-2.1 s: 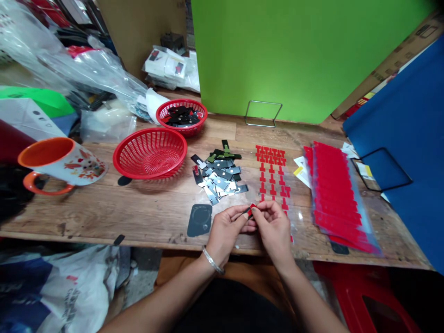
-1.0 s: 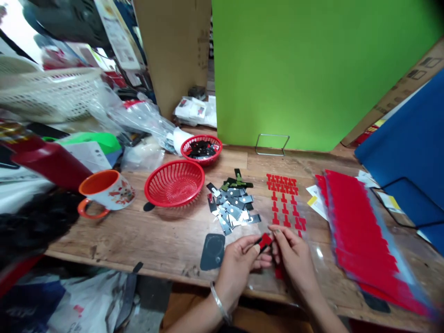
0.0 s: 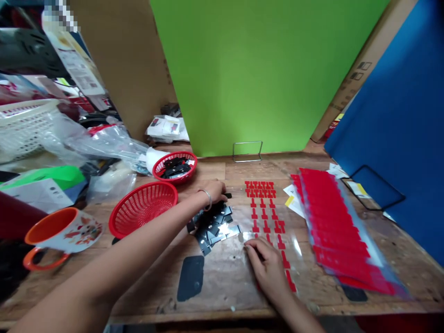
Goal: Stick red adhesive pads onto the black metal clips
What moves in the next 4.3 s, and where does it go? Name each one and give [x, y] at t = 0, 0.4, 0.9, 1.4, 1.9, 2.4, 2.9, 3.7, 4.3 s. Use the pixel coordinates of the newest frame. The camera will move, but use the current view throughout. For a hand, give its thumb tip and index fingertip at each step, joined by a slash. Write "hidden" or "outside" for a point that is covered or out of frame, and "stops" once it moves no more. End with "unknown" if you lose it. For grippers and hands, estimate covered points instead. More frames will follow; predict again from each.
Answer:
clear sheet of red adhesive pads: [267, 225] [267, 225] [267, 225] [267, 225] [267, 225] [268, 232] [270, 254] stops
black metal clip: [228, 195] [229, 188] [227, 251] [228, 265] [229, 264] [222, 250] [231, 242] [251, 208] [250, 207]
left hand: [226, 199]/[226, 195] [230, 194]/[231, 185] [225, 248]/[221, 245] [223, 271]/[228, 269] [223, 270]/[228, 268] [223, 255]/[221, 252] [234, 242]/[230, 240] [253, 206]/[251, 203] [252, 204]/[250, 201]
right hand: [251, 247]/[245, 249] [252, 247]/[246, 249] [244, 258]/[240, 244] [238, 268]/[228, 262] [239, 266]/[229, 256] [259, 259]/[255, 238] [269, 223]/[265, 224] [262, 208]/[258, 209] [273, 205]/[273, 205]

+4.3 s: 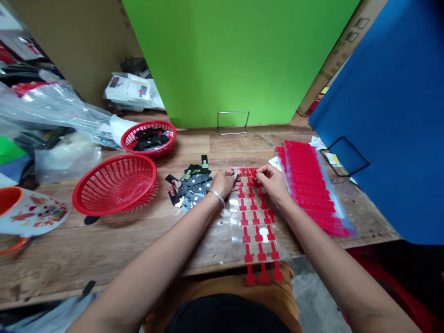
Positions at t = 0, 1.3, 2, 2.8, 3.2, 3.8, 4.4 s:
black metal clip: [235, 179] [236, 213] [238, 211] [238, 215] [238, 214] [237, 214] [147, 129]
red adhesive pad: [256, 175] [239, 216] [241, 214] [240, 213] [239, 212] [239, 212] hidden
left hand: [237, 176]/[235, 173] [241, 219]/[239, 210] [242, 216]/[240, 211] [243, 218]/[241, 211] [241, 216]/[240, 211] [242, 216]/[241, 213] [149, 131]/[147, 123]
right hand: [258, 175]/[258, 175] [243, 215]/[245, 212] [243, 215]/[244, 213] [245, 208]/[246, 210] [244, 207]/[246, 206] [243, 204]/[244, 217] [241, 205]/[239, 214]

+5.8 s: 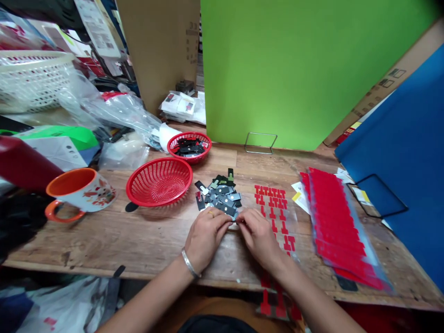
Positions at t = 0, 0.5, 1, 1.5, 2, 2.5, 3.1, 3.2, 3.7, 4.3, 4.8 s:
black metal clip: [234, 222] [237, 232] [241, 225] [246, 186] [254, 179] [256, 180] [254, 219] stops
red adhesive pad: hidden hidden hidden hidden [259, 191] [270, 191] [261, 219] stops
left hand: [229, 224]/[234, 221] [233, 236]/[234, 237] [237, 227]/[237, 230] [248, 184]/[247, 186] [259, 178]/[258, 179] [258, 179]/[259, 179] [260, 226]/[255, 215] [259, 226]/[256, 216] [260, 227]/[257, 217] [263, 227]/[259, 218] [261, 223]/[258, 218]
right hand: [243, 223]/[236, 223] [247, 240]/[237, 229] [262, 206]/[258, 206] [262, 196]/[260, 197] [263, 196]/[261, 198] [272, 194]/[274, 193] [262, 219]/[267, 217] [261, 220]/[266, 218] stops

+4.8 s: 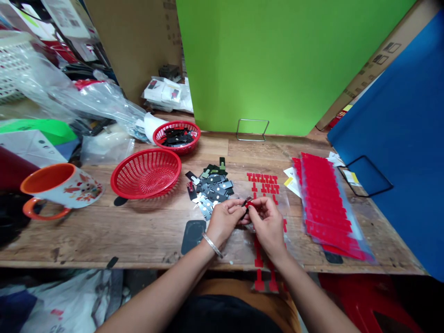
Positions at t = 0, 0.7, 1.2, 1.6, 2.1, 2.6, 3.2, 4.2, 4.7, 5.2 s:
black metal clip: [246, 204] [247, 205] [247, 206] [249, 208] [186, 134] hidden hidden hidden hidden hidden
black metal clip: hidden hidden hidden hidden hidden hidden hidden [237, 209] [254, 179] [260, 176]
left hand: [250, 209]/[247, 204] [251, 209]/[249, 204] [252, 210]/[252, 206] [253, 211]/[253, 207] [186, 135]/[189, 131] [210, 161]/[207, 170] [228, 213]/[229, 217] [234, 211]/[235, 215] [262, 181]/[259, 184] [265, 179]/[263, 178]
right hand: [251, 207]/[253, 205] [257, 203]/[256, 205] [255, 203]/[260, 200] [254, 201]/[253, 206] [239, 204]/[236, 206] [228, 198]/[228, 202] [249, 214]/[241, 201] [248, 212]/[240, 203] [271, 183]/[269, 184] [271, 183]/[267, 185]

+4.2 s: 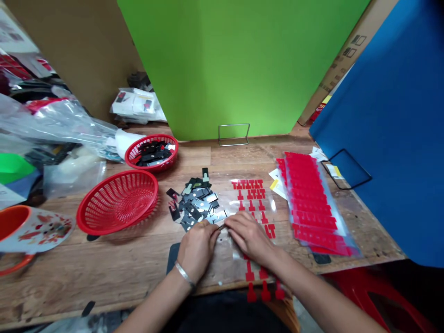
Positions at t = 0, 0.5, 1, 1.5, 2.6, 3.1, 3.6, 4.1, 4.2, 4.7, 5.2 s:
black metal clip: [221, 227] [237, 191] [244, 186] [244, 185] [235, 213] [235, 212] [236, 211] [236, 217] [235, 218] [236, 214] [236, 214]
red adhesive pad: hidden hidden [254, 188] [261, 187] [238, 216] [238, 214] [239, 214] [239, 214] [239, 213] stops
left hand: [219, 230]/[221, 232] [245, 193]/[242, 195] [250, 187]/[247, 187] [248, 188]/[247, 188] [242, 223]/[241, 208] [243, 224]/[243, 207] [243, 220]/[244, 207] [241, 220]/[243, 206] [241, 217]/[243, 206] stops
right hand: [233, 229]/[224, 221] [256, 191]/[255, 192] [257, 191]/[253, 193] [264, 189]/[263, 189] [242, 214]/[246, 211] [242, 215]/[245, 211] [243, 215]/[244, 212] [243, 214]/[245, 212] [243, 214]/[245, 211] [245, 210]/[245, 210] [242, 207]/[246, 208]

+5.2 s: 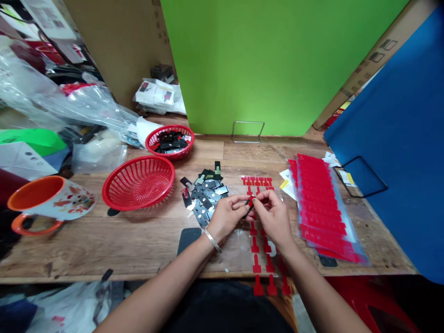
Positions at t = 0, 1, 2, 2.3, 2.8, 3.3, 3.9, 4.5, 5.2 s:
black metal clip: hidden hidden [217, 212] [218, 213] [225, 215] [225, 220] [236, 208] [257, 189] [259, 185]
red adhesive pad: hidden hidden hidden hidden hidden hidden hidden [271, 186] [281, 187]
left hand: [255, 206]/[253, 199] [261, 212]/[258, 206] [212, 208]/[213, 210] [211, 210]/[214, 210] [223, 219]/[223, 222] [222, 221]/[222, 224] [233, 213]/[232, 213] [260, 188]/[258, 187] [263, 183]/[260, 181]
right hand: [256, 200]/[258, 201] [256, 201]/[256, 207] [229, 212]/[223, 209] [225, 212]/[222, 212] [241, 213]/[231, 204] [236, 224]/[226, 217] [273, 197]/[269, 194] [275, 189]/[273, 188] [285, 187]/[283, 188]

